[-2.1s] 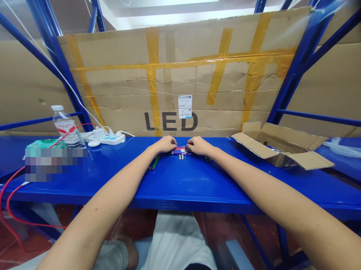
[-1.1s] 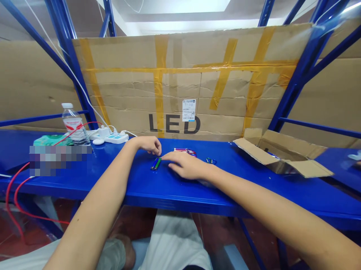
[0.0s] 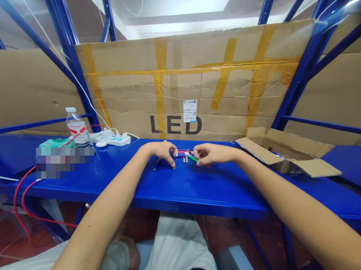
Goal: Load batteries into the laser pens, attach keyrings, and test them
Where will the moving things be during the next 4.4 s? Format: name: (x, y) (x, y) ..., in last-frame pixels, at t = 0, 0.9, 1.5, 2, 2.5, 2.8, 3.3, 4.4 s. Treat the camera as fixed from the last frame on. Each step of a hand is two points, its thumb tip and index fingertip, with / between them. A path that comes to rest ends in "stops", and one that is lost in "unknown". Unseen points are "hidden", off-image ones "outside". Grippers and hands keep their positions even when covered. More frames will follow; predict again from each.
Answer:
green laser pen: (193, 158) (193, 149) (192, 153) (194, 156) (193, 153) stops
left hand: (174, 167)/(174, 157) (185, 160)/(185, 161) (176, 158)/(181, 159) (177, 161)/(179, 162) (189, 148)/(193, 149) (190, 148)/(196, 149) (174, 158)/(182, 158) (190, 148)/(193, 149)
right hand: (197, 166)/(200, 160) (195, 154)/(197, 151) (197, 159)/(190, 153) (197, 164)/(194, 159) (194, 160)/(192, 156) (193, 156)/(192, 153) stops

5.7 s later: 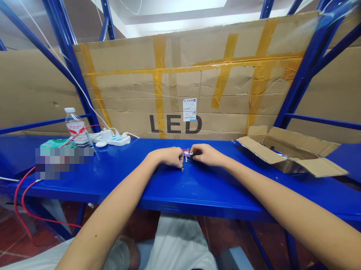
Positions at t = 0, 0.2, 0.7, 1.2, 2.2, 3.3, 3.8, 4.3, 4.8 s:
green laser pen: (193, 153) (193, 152) (192, 148) (194, 149) (193, 145) stops
small silver end cap: (182, 170) (182, 170) (182, 170) (184, 168) (187, 143) (190, 142) stops
silver button battery: (181, 163) (185, 154) (190, 145) hidden hidden hidden hidden hidden hidden
left hand: (180, 168)/(181, 167) (182, 157)/(184, 159) (188, 148)/(193, 146) (180, 169)/(183, 170) (188, 145)/(188, 146) (190, 142)/(189, 145) stops
right hand: (195, 158)/(191, 156) (194, 156)/(192, 155) (192, 153)/(191, 152) (193, 155)/(193, 152) (192, 148)/(189, 146) (198, 145)/(195, 145) (196, 146)/(196, 148) (197, 148)/(197, 145) (196, 144)/(193, 147)

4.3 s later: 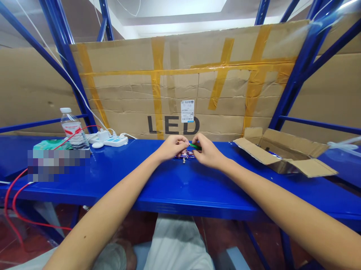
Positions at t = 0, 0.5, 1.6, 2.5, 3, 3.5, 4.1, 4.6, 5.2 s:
green laser pen: (194, 146) (193, 145) (193, 146) (193, 144) (194, 147) (189, 142) (172, 133) (168, 139) (181, 153)
keyring with carabiner clip: hidden hidden hidden hidden hidden (209, 162) (205, 159) (202, 156) (191, 147)
left hand: (190, 145)/(188, 147) (189, 144)/(187, 148) (191, 148)/(190, 150) (191, 144)/(189, 147) (191, 147)/(190, 149) (187, 141)/(185, 142) (167, 127)/(166, 127) (172, 130)/(171, 132) (189, 148)/(189, 151)
right hand: (194, 149)/(194, 146) (193, 146)/(191, 148) (193, 146)/(196, 154) (194, 146)/(192, 148) (194, 147)/(192, 151) (191, 146)/(188, 141) (205, 161)/(209, 160) (198, 150)/(199, 152) (191, 148)/(186, 142)

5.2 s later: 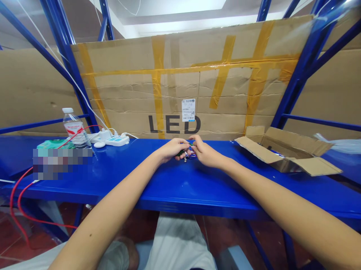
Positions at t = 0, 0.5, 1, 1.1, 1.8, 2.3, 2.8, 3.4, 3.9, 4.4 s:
green laser pen: (183, 151) (183, 149) (186, 151) (186, 150) (186, 147) (181, 143) (181, 140) (186, 147) (191, 142) (192, 142)
left hand: (191, 146)/(191, 150) (189, 146)/(186, 151) (194, 143)/(192, 151) (194, 143)/(191, 148) (191, 146)/(190, 145) (186, 138)/(186, 140) (182, 137)/(180, 139) (187, 136)/(186, 142) (165, 124)/(184, 131) (161, 123)/(178, 132)
right hand: (192, 147)/(187, 141) (191, 147)/(184, 146) (192, 146)/(187, 144) (192, 145)/(187, 143) (192, 145)/(186, 140) (194, 144)/(189, 139) (193, 145)/(188, 141) (187, 148)/(189, 155) (193, 143)/(190, 146) (195, 142)/(189, 146)

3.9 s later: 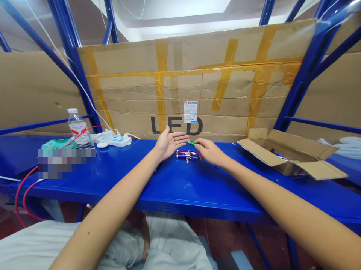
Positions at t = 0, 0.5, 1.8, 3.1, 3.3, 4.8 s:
left hand: (167, 125)/(186, 133) (163, 125)/(180, 133) (166, 126)/(180, 136) stops

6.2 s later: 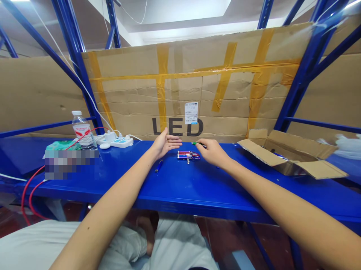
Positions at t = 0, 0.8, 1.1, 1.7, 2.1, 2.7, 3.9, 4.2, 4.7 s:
green laser pen: (196, 143) (196, 144) (192, 145) (190, 143) (189, 143) (189, 146) (186, 150) stops
left hand: (167, 127)/(180, 136) (167, 127)/(180, 137) (177, 131)/(181, 138) (186, 145)/(187, 146) (184, 143)/(185, 145) (185, 145)/(185, 147) (184, 150)/(185, 150) (182, 148)/(184, 148) (165, 161)/(163, 158)
right hand: (197, 145)/(193, 149) (197, 144)/(196, 150) (194, 146)/(189, 147) (194, 149)/(191, 145) (197, 145)/(193, 146) (197, 147)/(193, 147) (195, 150)/(193, 153) (194, 150)/(192, 152) (186, 151)/(183, 153)

